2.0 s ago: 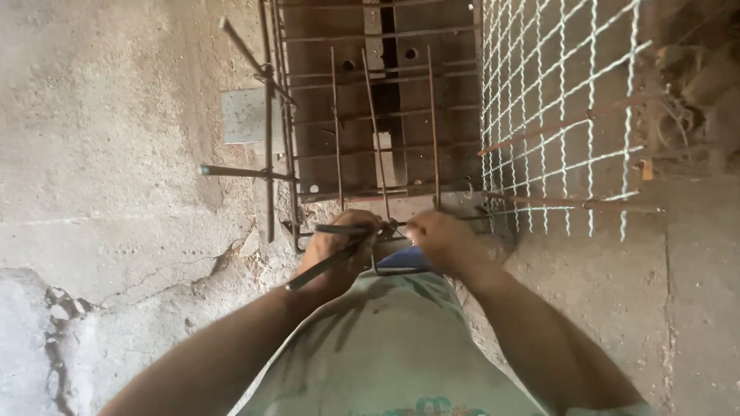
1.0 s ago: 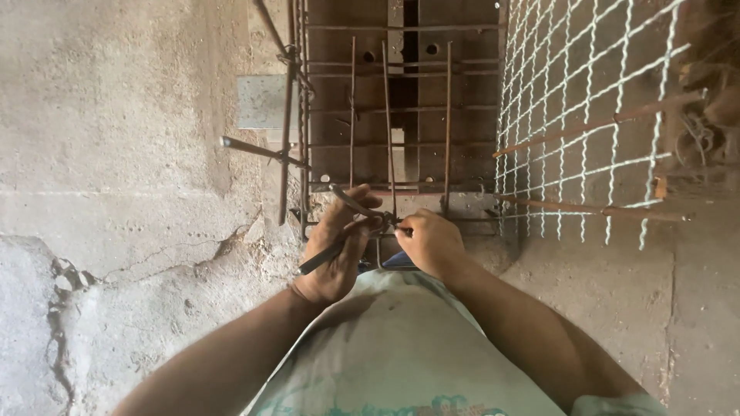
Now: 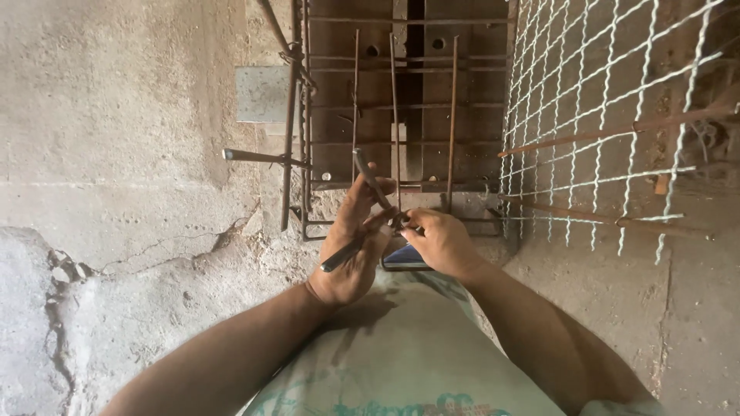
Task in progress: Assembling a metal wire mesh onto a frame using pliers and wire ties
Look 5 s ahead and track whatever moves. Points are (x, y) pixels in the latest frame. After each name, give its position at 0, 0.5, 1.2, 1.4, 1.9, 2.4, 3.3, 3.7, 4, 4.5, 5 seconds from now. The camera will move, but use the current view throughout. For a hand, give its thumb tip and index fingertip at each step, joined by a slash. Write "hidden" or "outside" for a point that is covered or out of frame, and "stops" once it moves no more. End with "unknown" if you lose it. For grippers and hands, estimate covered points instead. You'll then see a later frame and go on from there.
black long-handled pincers: (372, 214) (385, 221) (388, 227) (401, 228) (382, 257) (406, 259) (395, 197) (398, 152) (397, 144) (402, 132) (422, 138)
left hand: (382, 229)/(369, 167) (407, 223)/(408, 185) (419, 219)/(415, 207) (430, 217)/(428, 207) (432, 260)/(418, 247) (405, 275)/(417, 259) (417, 229)/(419, 183) (425, 196)/(417, 134) (423, 183)/(417, 141) (426, 167)/(420, 136) (433, 183)/(427, 169)
right hand: (402, 230)/(407, 234) (402, 228)/(409, 235) (404, 227)/(410, 233) (402, 226)/(411, 230) (427, 316)/(394, 253) (369, 281)/(339, 267) (385, 187)/(395, 140) (382, 113)/(388, 78) (384, 102)/(385, 76) (389, 84)/(388, 61) (379, 123)/(426, 75)

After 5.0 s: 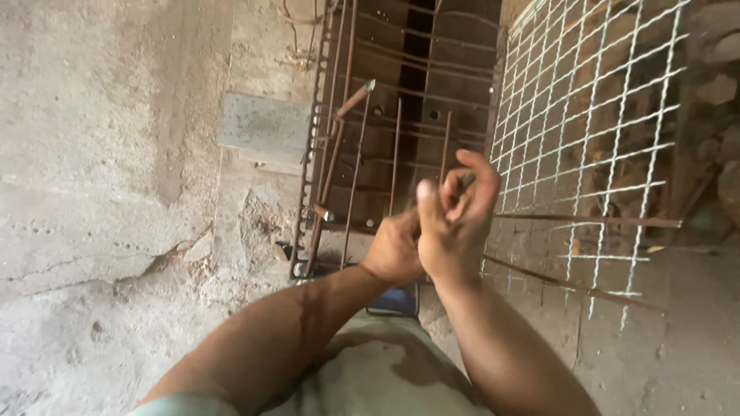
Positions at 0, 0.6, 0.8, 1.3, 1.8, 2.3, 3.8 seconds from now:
black long-handled pincers: (445, 202) (448, 234) (440, 251) (446, 263) (435, 276) (421, 267) (446, 252)
left hand: (441, 239)/(436, 226) (443, 259)/(431, 258) (437, 262)/(436, 244) (429, 280)/(425, 278) (418, 293)/(427, 283) (427, 280)/(424, 252) (428, 292)/(428, 263)
right hand: (423, 189)/(465, 156) (419, 247)/(491, 173) (442, 268)/(422, 197) (426, 273)/(425, 246) (429, 297)/(406, 281) (425, 273)/(417, 252) (530, 299)/(535, 257)

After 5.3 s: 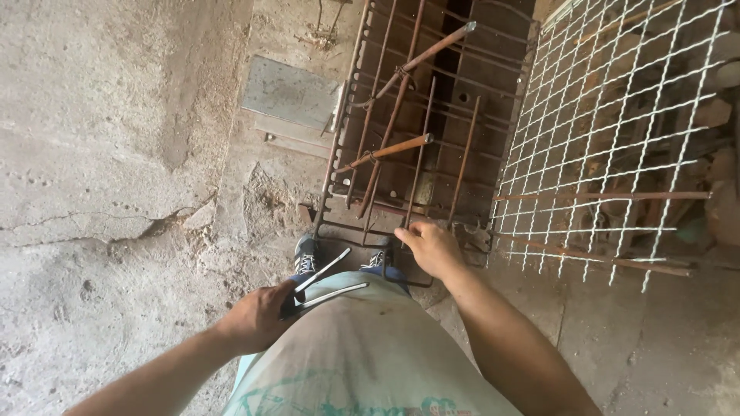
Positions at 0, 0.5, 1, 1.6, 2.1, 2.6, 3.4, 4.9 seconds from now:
black long-handled pincers: (318, 287) (311, 285) (303, 287) (309, 283) (367, 245) (421, 200) (447, 175) (449, 184)
left hand: (303, 312)/(298, 301) (298, 313)/(298, 286) (289, 314)/(287, 293) (292, 313)/(297, 281) (348, 284)/(345, 259) (409, 240)/(402, 213) (435, 209)/(426, 177) (434, 217)/(421, 180)
right hand: (397, 231)/(406, 239) (400, 230)/(405, 238) (411, 231)/(411, 232) (413, 235)/(412, 236) (410, 249)/(419, 231) (411, 248)/(419, 234) (411, 247)/(424, 224) (415, 229)/(418, 226)

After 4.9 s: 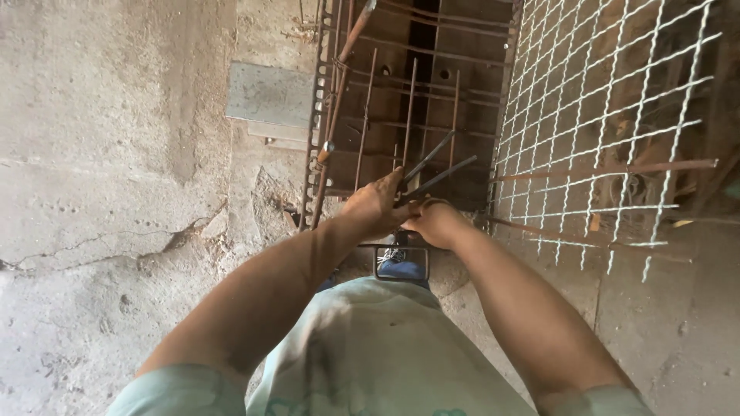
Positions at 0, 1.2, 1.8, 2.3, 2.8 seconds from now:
black long-handled pincers: (428, 173) (406, 235) (312, 291) (374, 299) (498, 327)
left hand: (413, 212)/(399, 172) (376, 269)/(378, 242) (299, 315)/(285, 319) (363, 323)/(348, 330) (482, 340)/(474, 327)
right hand: (398, 225)/(405, 220) (401, 258)/(406, 236) (419, 313)/(419, 310) (501, 333)/(496, 335) (557, 308)/(534, 296)

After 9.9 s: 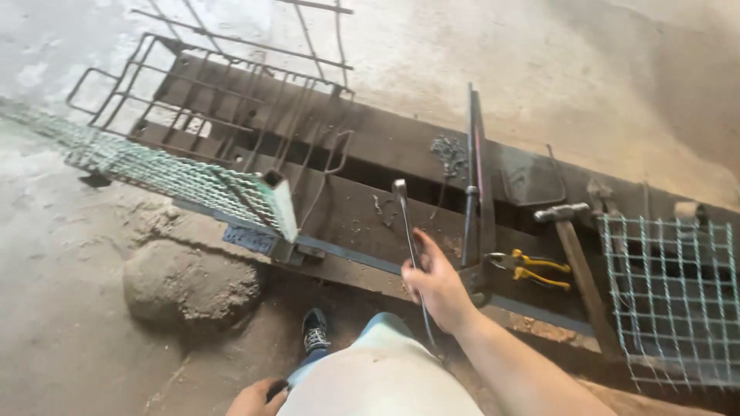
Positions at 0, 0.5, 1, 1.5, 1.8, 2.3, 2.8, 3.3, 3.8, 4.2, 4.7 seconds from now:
black long-handled pincers: (413, 248) (359, 185) (357, 192) stops
short piece of tie wire: (384, 214) (384, 214) (384, 214) (384, 214) (403, 195) (395, 243) (415, 246) (434, 274) (419, 291) (427, 300) (412, 276)
left hand: (286, 391)/(287, 382) (240, 374)/(244, 371) (247, 347)/(254, 347) (306, 363)/(304, 359) (324, 354)/(323, 344) (420, 254)/(429, 255) (430, 242)/(442, 242) (408, 246)/(416, 245) (375, 285)/(368, 278) (405, 302)/(388, 296) (391, 269)/(385, 277)
right hand: (405, 274)/(411, 232) (337, 192)/(357, 172) (386, 231)/(386, 223) (412, 227)/(409, 220) (429, 216)/(428, 211) (432, 276)/(429, 272) (459, 261)/(450, 267) (466, 272)/(465, 294) (460, 274)/(463, 296) (441, 275)/(454, 293) (437, 263)/(442, 284)

